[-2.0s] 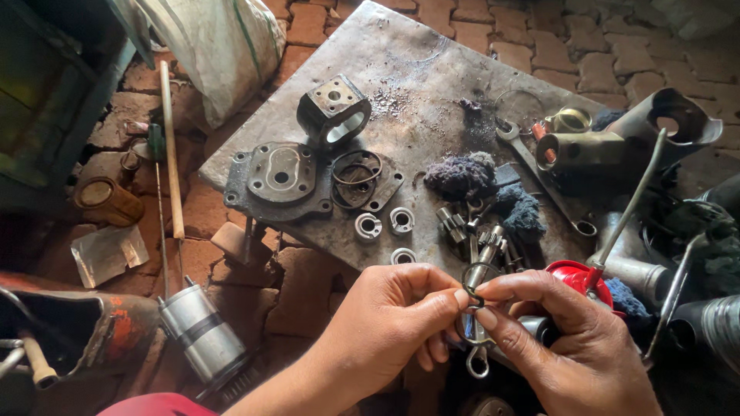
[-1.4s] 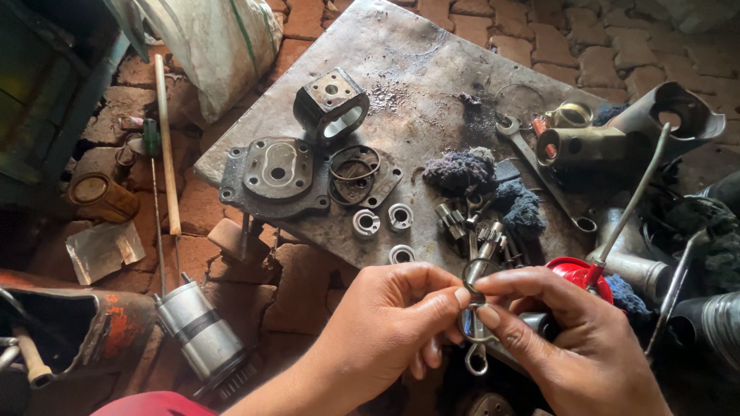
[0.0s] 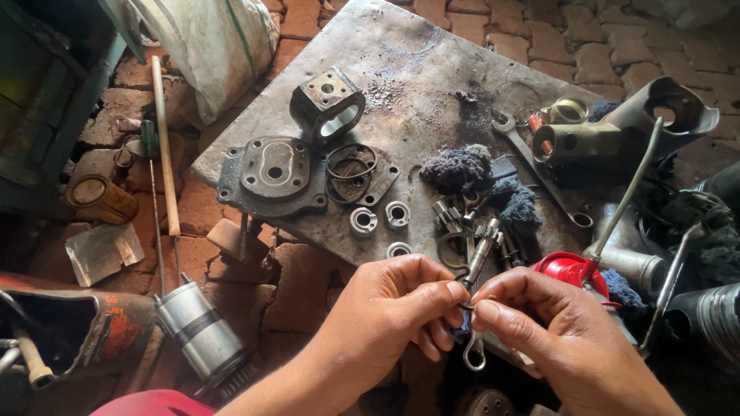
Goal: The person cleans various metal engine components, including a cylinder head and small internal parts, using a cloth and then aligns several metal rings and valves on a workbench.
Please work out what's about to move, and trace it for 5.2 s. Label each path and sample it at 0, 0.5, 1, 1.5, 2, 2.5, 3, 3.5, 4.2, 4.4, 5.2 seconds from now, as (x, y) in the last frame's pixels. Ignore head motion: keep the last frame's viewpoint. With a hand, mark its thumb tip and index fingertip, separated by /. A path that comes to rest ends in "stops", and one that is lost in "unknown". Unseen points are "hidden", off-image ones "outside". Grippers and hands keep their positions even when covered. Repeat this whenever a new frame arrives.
black curved rubber seal: (462, 289) (464, 284) (461, 271) (462, 271) (463, 272) (464, 271) (464, 271) (467, 279) (458, 281) (472, 289) (472, 282)
silver metal bushing: (523, 351) (517, 344) (536, 316) (522, 318) (520, 340) (533, 321) hidden hidden (530, 347) (530, 340) (539, 340)
left hand: (455, 289)/(460, 299) (460, 289)/(465, 298) (451, 277)/(459, 284) (453, 278)/(462, 286) (458, 285)/(468, 290) (452, 279)/(461, 288) (452, 283)/(460, 286) (461, 296)/(460, 253) (463, 300)/(465, 277) (467, 320)/(479, 294) (451, 285)/(460, 291)
right hand: (489, 310)/(484, 305) (487, 300)/(481, 300) (492, 304)/(487, 275) (485, 311)/(483, 275) (503, 298)/(487, 302) (484, 310)/(488, 271) (489, 305)/(484, 284) (500, 293)/(512, 270) (502, 298)/(492, 266) (505, 290)/(486, 297) (514, 289)/(492, 286)

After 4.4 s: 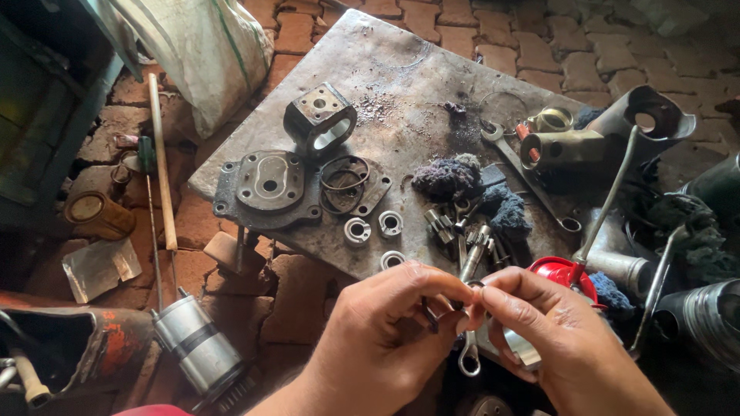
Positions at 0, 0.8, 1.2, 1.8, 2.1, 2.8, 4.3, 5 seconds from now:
black curved rubber seal: (462, 296) (463, 289) (466, 284) (456, 244) (437, 240) (440, 240) (504, 234) (452, 256)
silver metal bushing: (521, 346) (530, 346) (528, 341) (512, 310) (484, 303) (476, 303) (395, 291) (394, 279)
left hand: (456, 327)/(467, 300) (441, 293)/(451, 298) (429, 278)/(441, 290) (499, 352)/(465, 296) (497, 344)/(467, 280) (481, 341)/(472, 276) (422, 308)/(406, 259) (400, 297)/(395, 254)
right hand: (495, 297)/(478, 304) (504, 296)/(484, 293) (496, 295)/(483, 301) (496, 260)/(476, 257) (488, 257)/(477, 260) (488, 253)/(464, 263) (533, 246)/(514, 252) (477, 259)/(467, 265)

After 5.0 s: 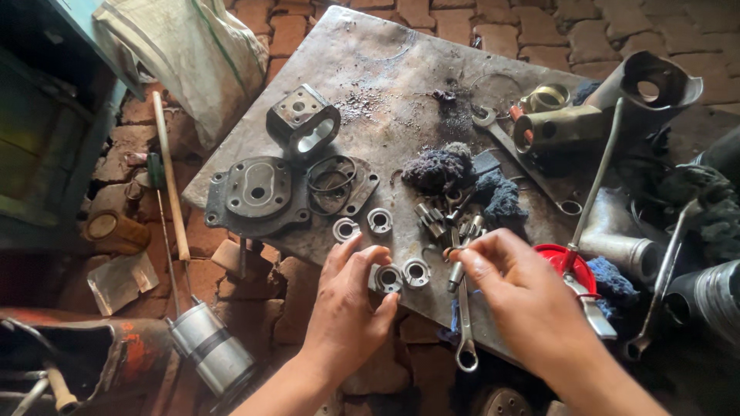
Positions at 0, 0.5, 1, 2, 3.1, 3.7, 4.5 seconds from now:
black curved rubber seal: (443, 252) (427, 258) (425, 260) (408, 262) (404, 269) stops
left hand: (393, 296)/(384, 254) (398, 298)/(384, 238) (400, 299)/(387, 237) (388, 268)/(388, 261) (397, 276)/(394, 264) (397, 289)/(393, 271) (400, 302)/(392, 271)
right hand: (467, 255)/(459, 261) (433, 255)/(438, 266) (441, 254)/(438, 266) (425, 262)/(424, 261) (420, 266)/(432, 266) (424, 273)/(422, 261) (419, 282)/(419, 262)

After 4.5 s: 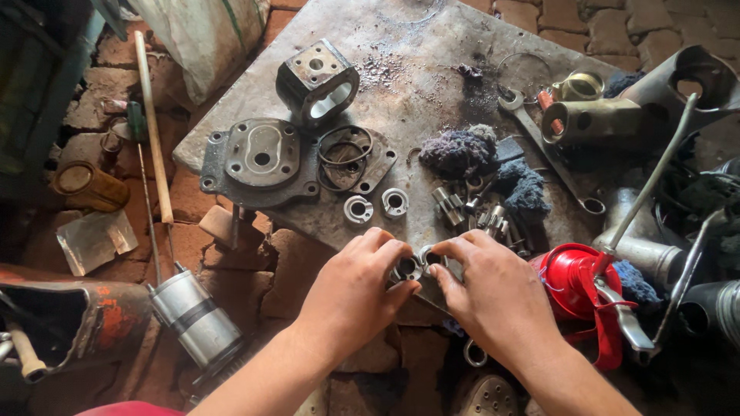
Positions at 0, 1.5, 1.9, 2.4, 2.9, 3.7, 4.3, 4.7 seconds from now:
left hand: (413, 290)/(407, 256) (415, 284)/(407, 260) (415, 281)/(405, 254) (413, 283)/(402, 257) (414, 286)/(405, 259) (417, 284)/(405, 256) (402, 272)/(403, 237) (404, 275)/(405, 247)
right hand: (435, 270)/(434, 248) (441, 274)/(433, 250) (440, 279)/(434, 249) (450, 294)/(425, 252) (451, 288)/(434, 247) (453, 302)/(425, 259) (448, 292)/(426, 261) (448, 299)/(426, 253)

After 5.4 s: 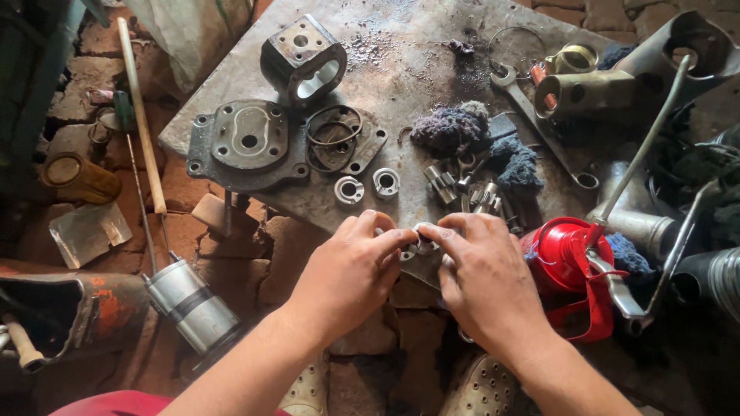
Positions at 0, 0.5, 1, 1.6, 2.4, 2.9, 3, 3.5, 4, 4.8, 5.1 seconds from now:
left hand: (399, 258)/(412, 236) (397, 268)/(411, 233) (398, 266)/(412, 234) (400, 263)/(413, 229) (401, 257)/(402, 214) (402, 264)/(397, 219) (402, 264)/(395, 221) (400, 260)/(395, 227) (402, 267)/(396, 235) (393, 249)/(393, 225) (392, 251)/(396, 227)
right hand: (445, 264)/(424, 227) (450, 262)/(432, 228) (435, 250)/(437, 228) (433, 238)/(435, 224) (431, 224)/(433, 220) (411, 233)/(438, 225) (412, 236)/(438, 228) (429, 234)/(436, 226) (425, 235)/(436, 219) (419, 249)/(421, 220) (434, 243)/(426, 224)

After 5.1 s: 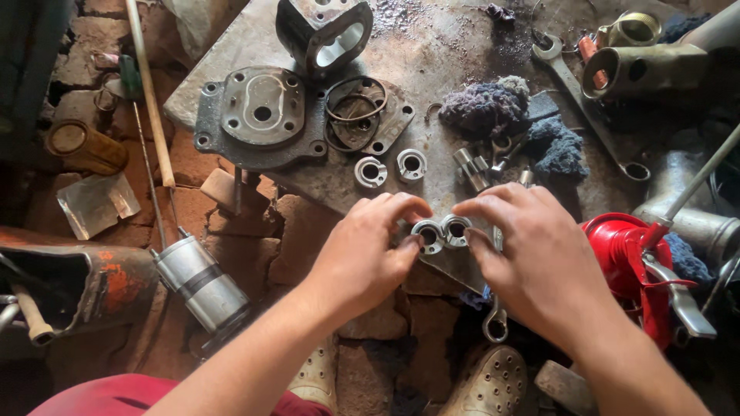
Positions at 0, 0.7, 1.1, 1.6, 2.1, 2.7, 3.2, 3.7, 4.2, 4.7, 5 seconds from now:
left hand: (419, 242)/(425, 216) (421, 244)/(425, 227) (435, 260)/(433, 219) (434, 262)/(432, 218) (430, 261)/(433, 220) (421, 265)/(438, 232) (417, 268)/(441, 236) (418, 267)/(445, 237) (416, 267)/(440, 239) (411, 269)/(439, 242) (421, 261)/(443, 232)
right hand: (468, 236)/(458, 213) (462, 255)/(444, 220) (475, 254)/(475, 217) (463, 249)/(474, 203) (455, 253)/(462, 212) (448, 261)/(463, 222) (448, 261)/(465, 220) (456, 227)/(468, 227) (469, 241)/(464, 230) (471, 258)/(461, 227) (487, 288)/(462, 226)

